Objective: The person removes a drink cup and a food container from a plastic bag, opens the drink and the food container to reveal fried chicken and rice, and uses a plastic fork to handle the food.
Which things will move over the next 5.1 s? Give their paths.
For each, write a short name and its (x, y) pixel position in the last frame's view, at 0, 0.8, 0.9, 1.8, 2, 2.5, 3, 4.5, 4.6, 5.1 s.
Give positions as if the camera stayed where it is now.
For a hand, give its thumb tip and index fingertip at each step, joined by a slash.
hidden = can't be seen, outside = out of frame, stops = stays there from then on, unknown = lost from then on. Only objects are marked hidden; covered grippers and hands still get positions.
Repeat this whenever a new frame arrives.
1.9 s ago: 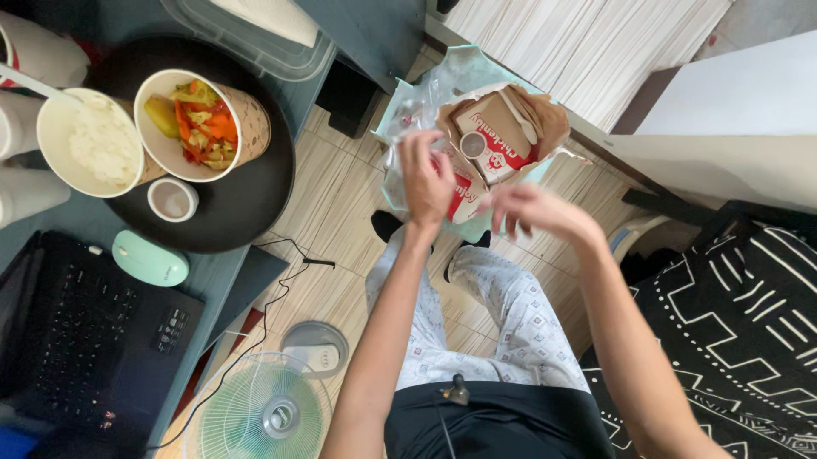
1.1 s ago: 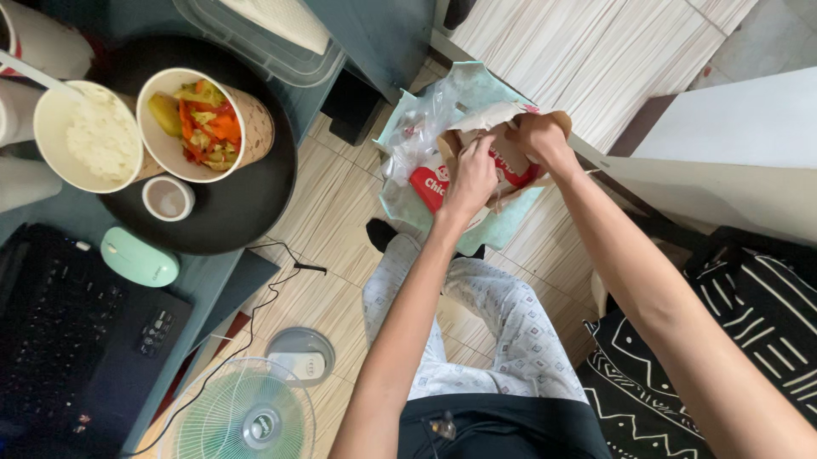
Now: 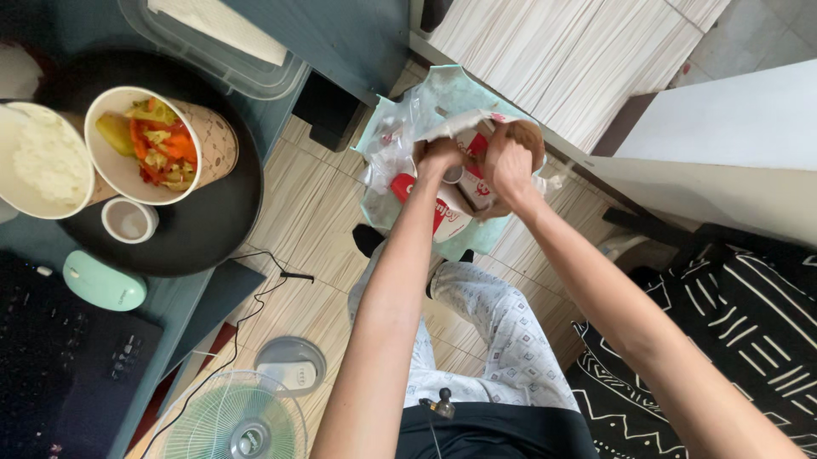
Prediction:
red and white Chickenjoy box: (474, 168) (482, 188) (482, 186) (498, 173) (504, 172) (510, 188) (508, 217) hidden hidden hidden
Jollibee paper bag: (492, 150) (490, 160) (490, 159) (497, 156) (499, 156) (502, 200) stops
small white gravy cup: (452, 172) (452, 172) (452, 172) (467, 184) (470, 186) (495, 124) (584, 140) hidden hidden hidden
left hand: (467, 153)/(461, 139) (467, 158)/(458, 142) (466, 161)/(457, 144) (477, 168)/(467, 147) (480, 169)/(470, 146) (514, 185)/(499, 152) (477, 157)/(446, 144) unknown
right hand: (489, 152)/(506, 138) (482, 177)/(492, 172) (486, 178)/(495, 174) (445, 192)/(460, 173) (462, 184)/(477, 179) (497, 119)/(494, 119) (561, 138)/(553, 126) unknown

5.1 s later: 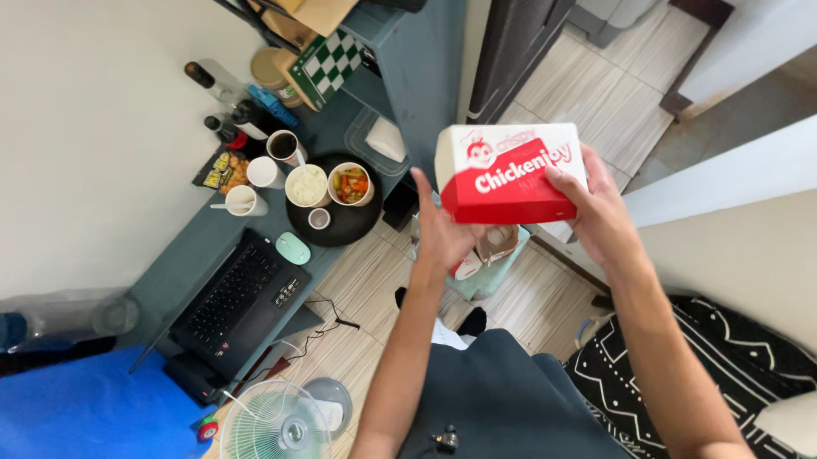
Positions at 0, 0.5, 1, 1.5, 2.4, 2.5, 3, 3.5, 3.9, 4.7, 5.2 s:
red and white Chickenjoy box: (511, 173) (498, 175) (480, 151) (444, 143) (434, 132) (437, 131) (448, 145) (456, 162) (436, 178) (379, 181) (301, 195)
fried chicken piece: hidden hidden hidden hidden hidden hidden (411, 167) (411, 198) (399, 214) (359, 224) (296, 243)
left hand: (416, 173)/(473, 160) (418, 162)/(481, 144) (406, 157)/(459, 135) (386, 150)/(435, 130) (372, 135)/(442, 110) (369, 132)/(440, 106) (374, 139)/(455, 116) (380, 164)/(442, 150) (363, 186)/(416, 171) (313, 220)/(366, 194) (238, 229)/(283, 197)
right hand: (547, 174)/(552, 143) (503, 210)/(528, 129) (451, 212)/(409, 167) (511, 198)/(458, 131) (499, 177)/(464, 117) (500, 179)/(466, 122) (528, 89)/(514, 38) (530, 16)/(499, 44) (477, 62)/(448, 90) (406, 121)/(394, 132) (303, 128)/(305, 144)

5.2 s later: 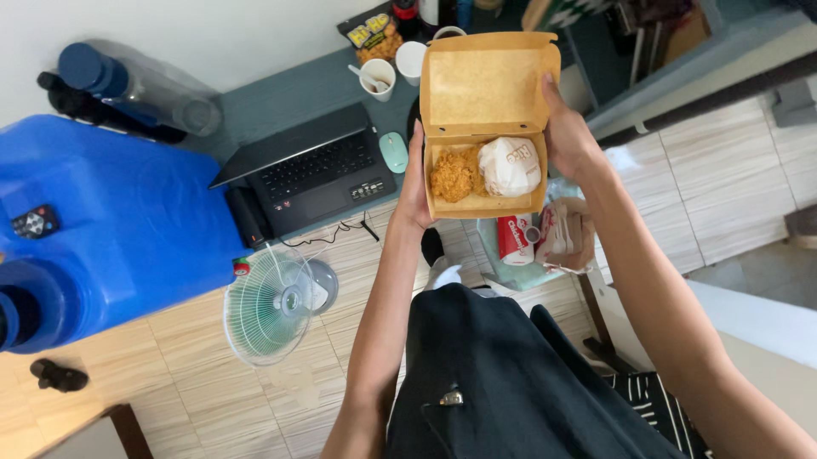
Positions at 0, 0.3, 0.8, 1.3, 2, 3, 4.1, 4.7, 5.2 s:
red and white Chickenjoy box: (486, 135) (424, 89) (337, 24) (329, 20) (371, 34) (402, 68) (374, 49) stops
white plastic fork: (484, 79) (476, 70) (465, 56) (458, 56) (409, 59) (434, 79) (434, 60) (432, 62) (453, 62)
fried chicken piece: (451, 176) (404, 136) (337, 72) (336, 70) (375, 89) (406, 121) (398, 99) stops
left hand: (416, 126)/(469, 124) (357, 94)/(402, 81) (277, 43)/(319, 20) (277, 45)/(317, 25) (310, 63)/(354, 38) (348, 94)/(388, 68) (330, 100)/(357, 73) (337, 100)/(368, 69) (335, 98)/(363, 68)
right hand: (549, 76)/(519, 87) (474, 19)/(448, 38) (457, 53)/(466, 49) (459, 50)/(456, 47) (443, 30)/(438, 30) (433, 66)/(432, 68) (432, 55)/(431, 49) (422, 56)/(418, 54) (471, 43)/(455, 53)

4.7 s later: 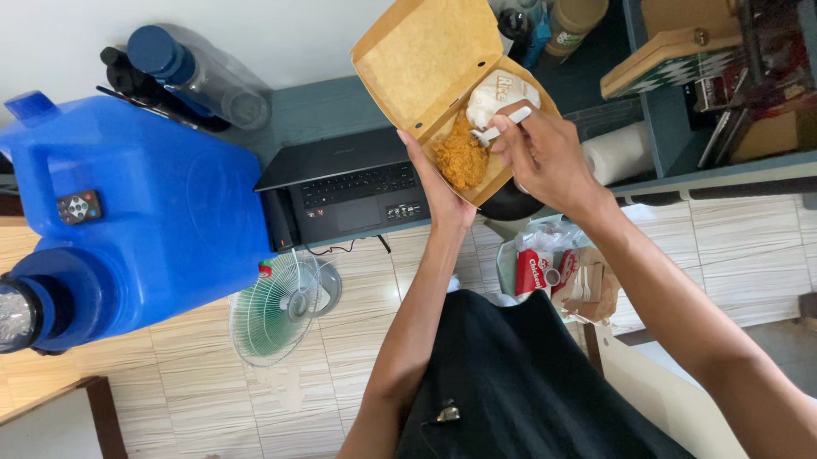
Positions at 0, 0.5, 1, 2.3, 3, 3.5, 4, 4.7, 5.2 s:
red and white Chickenjoy box: (453, 99) (448, 98) (444, 94) (449, 96) (450, 99) (449, 99) (460, 107) (490, 128) (504, 130)
white plastic fork: (503, 125) (522, 127) (521, 145) (523, 143) (520, 142) (526, 142) (566, 104) (601, 102) (569, 153)
fried chicken piece: (460, 154) (455, 150) (460, 157) (460, 155) (465, 150) (482, 149) (519, 97) (548, 87) (501, 184)
left hand: (401, 140)/(434, 111) (398, 137)/(429, 108) (392, 143)/(423, 116) (396, 137)/(426, 109) (396, 140)/(428, 114) (396, 142)/(426, 114) (400, 134)/(436, 109) (427, 146)/(472, 125) (440, 140)/(489, 126)
right hand: (499, 124)/(494, 119) (549, 120)/(528, 123) (534, 142)/(525, 136) (554, 137)/(531, 140) (555, 135)/(534, 140) (555, 135)/(537, 140) (596, 100)/(578, 104) (631, 101)/(613, 101) (614, 139)/(587, 147)

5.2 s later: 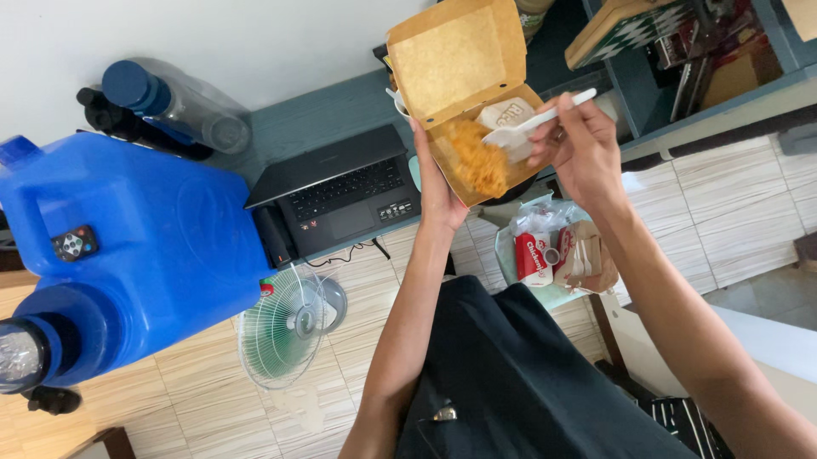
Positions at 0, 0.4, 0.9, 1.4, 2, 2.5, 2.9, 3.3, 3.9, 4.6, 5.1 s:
red and white Chickenjoy box: (472, 110) (483, 115) (516, 133) (543, 157) (613, 225) (614, 247) (605, 281) (594, 388) (593, 394) (599, 405) (596, 401)
white plastic fork: (536, 120) (521, 150) (526, 190) (548, 213) (630, 272) (625, 271) (587, 293) (574, 361) (581, 388) stops
fried chicken piece: (477, 161) (479, 188) (491, 204) (511, 216) (557, 270) (550, 287) (526, 306) (509, 354) (517, 362) stops
left hand: (412, 128)/(458, 109) (417, 132)/(462, 114) (444, 137)/(492, 128) (473, 149)/(522, 145) (549, 195)/(594, 212) (552, 211)/(593, 232) (554, 254)/(572, 272) (566, 324)/(579, 333) (575, 332)/(589, 333) (585, 339)/(587, 348) (582, 338)/(582, 347)
right hand: (575, 98)/(551, 111) (535, 139)/(522, 141) (537, 194)/(527, 178) (568, 235)/(548, 213) (615, 281)/(619, 275) (653, 297)/(662, 287) (655, 322)/(670, 302) (578, 326)/(578, 320) (589, 342)/(572, 323) (596, 342)/(579, 327) (597, 342)/(588, 324)

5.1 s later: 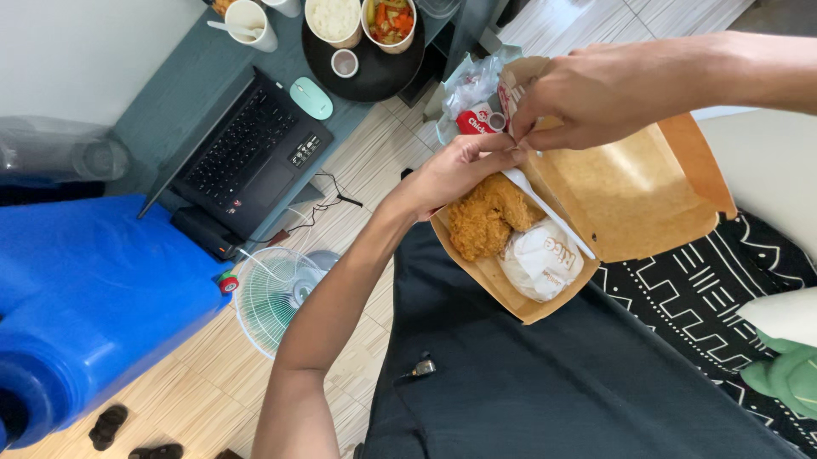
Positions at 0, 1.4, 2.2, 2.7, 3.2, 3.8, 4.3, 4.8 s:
red and white Chickenjoy box: (564, 210) (561, 213) (563, 223) (566, 221) (567, 228) (573, 232) stops
white plastic fork: (549, 212) (543, 220) (546, 224) (551, 229) (552, 235) (557, 247) (560, 254) (561, 256)
fried chicken piece: (477, 227) (473, 229) (471, 240) (475, 238) (474, 242) stops
left hand: (518, 158)/(526, 167) (520, 164)/(529, 166) (524, 165)/(531, 166) (533, 183)/(539, 177) (538, 184)/(543, 178) (542, 203)/(550, 199) (552, 204)/(552, 199) (553, 206)/(553, 204)
right hand: (528, 150)/(516, 140) (534, 146)/(522, 136) (532, 141)/(521, 138) (543, 165)/(538, 163) (548, 159)/(539, 159) (557, 192)/(550, 177) (563, 189)/(559, 188) (573, 187)/(562, 185)

